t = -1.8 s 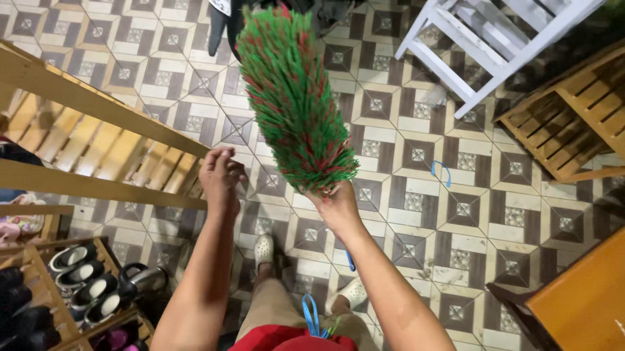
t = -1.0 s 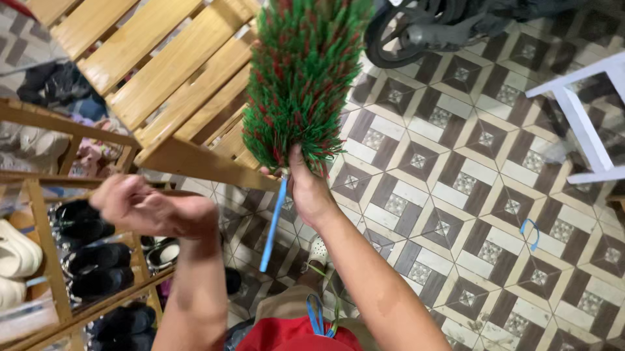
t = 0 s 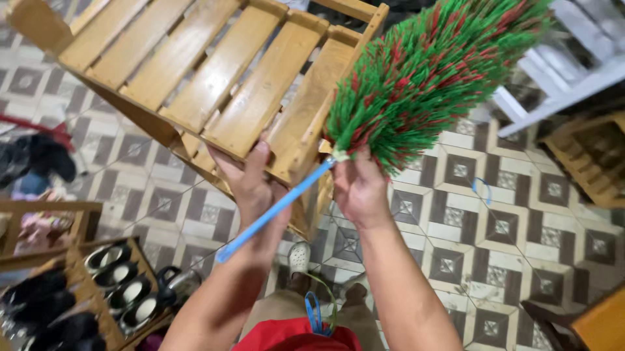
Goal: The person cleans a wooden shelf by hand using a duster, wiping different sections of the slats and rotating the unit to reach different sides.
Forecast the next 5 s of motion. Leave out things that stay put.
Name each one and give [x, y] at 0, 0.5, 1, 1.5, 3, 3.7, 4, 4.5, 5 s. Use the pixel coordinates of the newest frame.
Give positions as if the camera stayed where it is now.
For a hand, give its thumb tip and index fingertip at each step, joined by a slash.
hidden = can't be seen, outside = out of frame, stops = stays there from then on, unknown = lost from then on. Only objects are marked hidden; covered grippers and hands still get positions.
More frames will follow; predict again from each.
green and red duster with blue handle: [415, 88] [535, 112] [548, 123] outside outside outside outside outside outside
slatted wooden shelf unit: [215, 93] [328, 131] [335, 153] [420, 149] [569, 202] outside outside stops
left hand: [266, 145]/[214, 119] [319, 154]/[340, 142] [290, 126]/[314, 108] [391, 117]/[418, 99] [537, 168]/[562, 148] [447, 160]/[434, 158] [547, 138]/[554, 135] outside outside
right hand: [365, 143]/[358, 120] [517, 177]/[491, 157] [522, 199]/[493, 179] outside outside outside outside outside [607, 236]/outside

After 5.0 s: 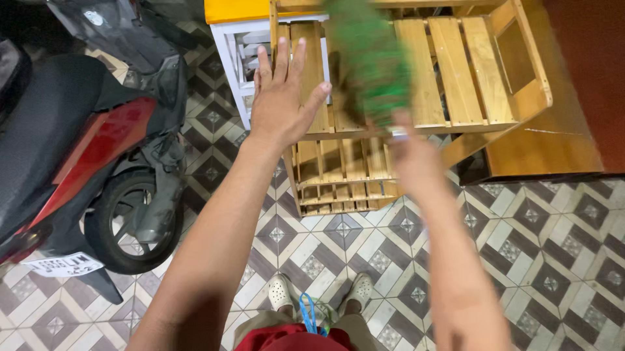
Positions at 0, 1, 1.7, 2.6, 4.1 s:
green and red duster with blue handle: [371, 66] [506, 20] [300, 36] [335, 34] [303, 63]
left hand: [327, 86]/[300, 41] [292, 66]/[259, 36] [292, 63]/[281, 55] [299, 70]/[276, 45] [219, 103]/[244, 91]
right hand: [398, 142]/[398, 111] [459, 100]/[499, 63] [341, 114]/[329, 76] [391, 111]/[383, 77] [421, 114]/[416, 103]

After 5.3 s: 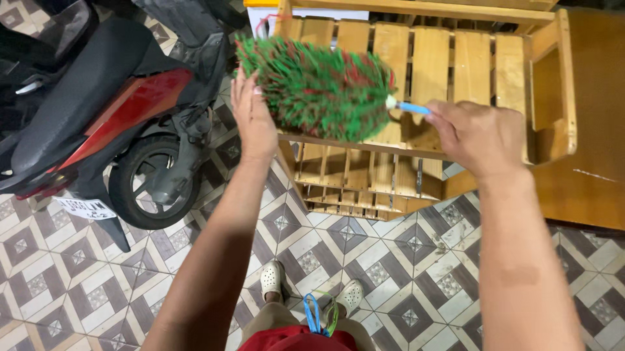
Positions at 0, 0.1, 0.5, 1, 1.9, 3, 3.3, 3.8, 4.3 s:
green and red duster with blue handle: [322, 90] [320, 67] [315, 91] [439, 64] [427, 46] [568, 61] [525, 82] [487, 80] [513, 64]
left hand: [257, 89]/[260, 70] [256, 89]/[259, 69] [255, 85]/[258, 68] [242, 89]/[246, 68] [396, 143]/[393, 99] [388, 162]/[380, 106] [389, 157]/[382, 102] [340, 135]/[336, 87] [343, 140]/[336, 92]
right hand: [427, 113]/[434, 113] [415, 116]/[421, 112] [423, 117]/[427, 111] [480, 159]/[481, 168] [427, 179]/[448, 129] [527, 178]/[555, 151] [593, 217]/[596, 193] [581, 204]/[586, 183] [575, 188]/[580, 166]

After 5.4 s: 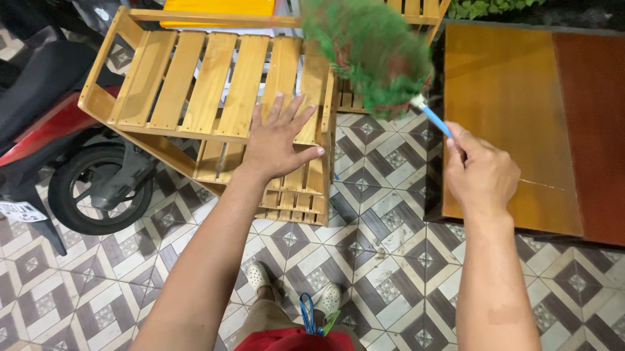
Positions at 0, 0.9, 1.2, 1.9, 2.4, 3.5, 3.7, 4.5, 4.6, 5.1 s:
green and red duster with blue handle: [373, 54] [368, 53] [360, 54] [249, 86] [236, 115] [256, 181] [314, 193] [210, 191] [229, 186] [217, 188]
left hand: [322, 154]/[312, 107] [322, 153]/[311, 108] [321, 152]/[310, 108] [275, 151]/[267, 120] [204, 152]/[203, 145] [165, 140]/[162, 111] [184, 132]/[185, 107] [192, 125]/[191, 90] [191, 126]/[189, 91] [188, 129]/[188, 92]
right hand: [453, 141]/[448, 127] [439, 139]/[438, 123] [433, 143]/[431, 128] [356, 189]/[354, 169] [306, 215]/[307, 205] [283, 258]/[287, 239] [282, 252]/[293, 242] [235, 249]/[241, 234] [256, 240]/[257, 244] [249, 239]/[255, 227]

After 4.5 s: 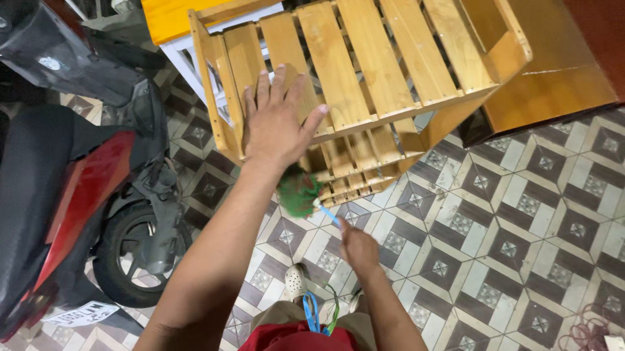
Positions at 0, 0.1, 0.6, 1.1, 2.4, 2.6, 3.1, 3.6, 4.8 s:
green and red duster with blue handle: [299, 188] [313, 177] [305, 182] [297, 176] [346, 160] [287, 179] [279, 174] [289, 162] [397, 135]
left hand: [324, 108]/[300, 75] [322, 111]/[299, 77] [319, 115]/[296, 79] [310, 116]/[287, 80] [310, 119]/[286, 84] [308, 119]/[284, 84] [304, 116]/[279, 82] stops
right hand: [350, 233]/[345, 218] [364, 217]/[364, 222] [361, 219]/[358, 206] [356, 213]/[350, 198] [353, 196]/[357, 193] [313, 219]/[311, 212] [294, 212]/[292, 202] [324, 196]/[324, 187] [388, 177]/[393, 165]

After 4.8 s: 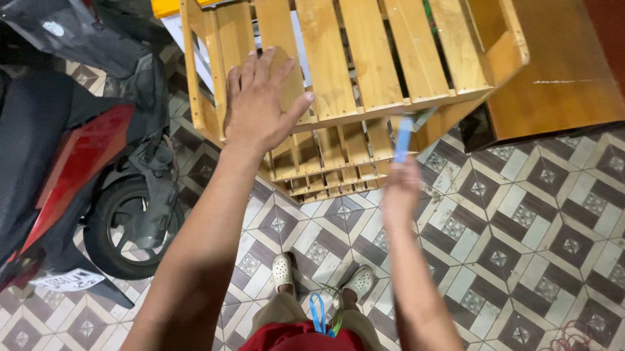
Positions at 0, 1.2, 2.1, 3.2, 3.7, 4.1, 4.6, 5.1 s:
green and red duster with blue handle: [404, 127] [272, 165] [269, 163] [426, 145] [436, 134] [429, 136] [448, 133] [440, 145]
left hand: [311, 96]/[289, 59] [312, 95]/[290, 58] [309, 92]/[288, 53] [438, 99]/[427, 50] [439, 96]/[427, 51] [444, 92]/[430, 53] [437, 103]/[434, 58] [449, 102]/[443, 54]
right hand: [393, 169]/[398, 158] [267, 238]/[263, 234] [286, 237]/[287, 230] [454, 218]/[450, 215] [459, 211]/[457, 211] [454, 212]/[450, 207] [452, 211]/[443, 209] [441, 215]/[434, 216]

